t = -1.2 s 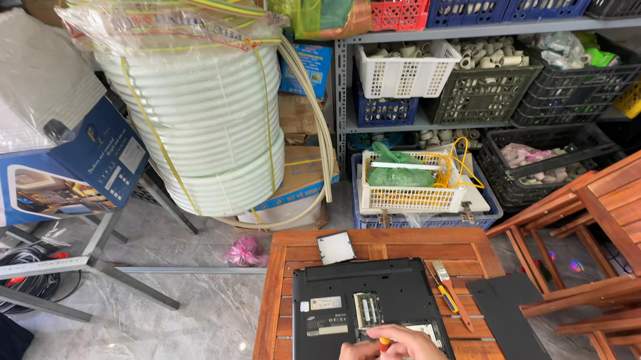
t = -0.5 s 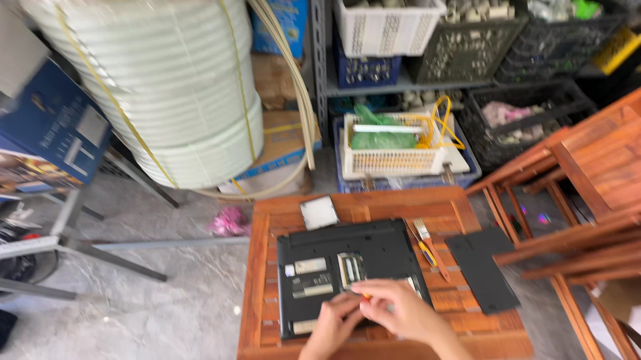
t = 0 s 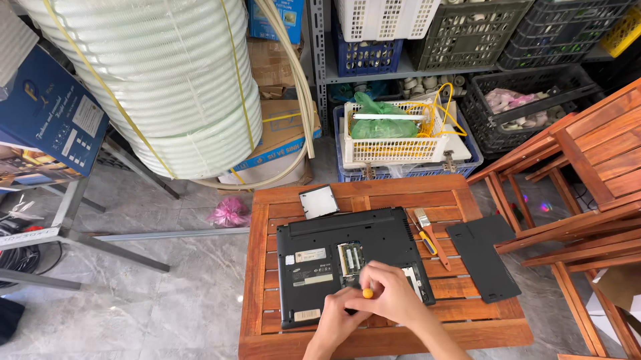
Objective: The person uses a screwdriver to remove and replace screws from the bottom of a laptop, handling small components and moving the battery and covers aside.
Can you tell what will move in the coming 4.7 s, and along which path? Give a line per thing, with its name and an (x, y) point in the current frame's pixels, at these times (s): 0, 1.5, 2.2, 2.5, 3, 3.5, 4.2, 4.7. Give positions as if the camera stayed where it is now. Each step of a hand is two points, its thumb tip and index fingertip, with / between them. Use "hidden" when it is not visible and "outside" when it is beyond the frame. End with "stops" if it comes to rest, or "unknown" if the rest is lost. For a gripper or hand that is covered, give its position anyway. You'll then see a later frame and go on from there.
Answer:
yellow and red screwdriver: (368, 293) (374, 299) (375, 304) (370, 304) (371, 292) (385, 289) (381, 294) (434, 259)
left hand: (371, 305)/(369, 299) (374, 306)/(373, 301) (375, 309)/(374, 299) (363, 312)/(376, 303) (369, 304)/(366, 302) (378, 311)/(376, 291) (364, 293)/(373, 280) (330, 285)/(337, 280)
right hand: (347, 302)/(369, 292) (369, 300)/(356, 284) (373, 304)/(359, 290) (359, 309)/(377, 303) (369, 298)/(355, 279) (365, 286)/(390, 289) (373, 302)/(375, 288) (437, 273)/(445, 270)

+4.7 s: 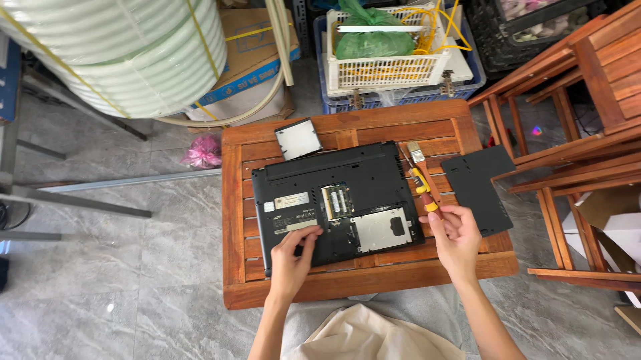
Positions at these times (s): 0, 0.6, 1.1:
yellow and red screwdriver: (427, 199) (435, 205) (435, 217)
right hand: (429, 215)/(438, 210) (436, 222)/(446, 218) (474, 208)/(505, 201)

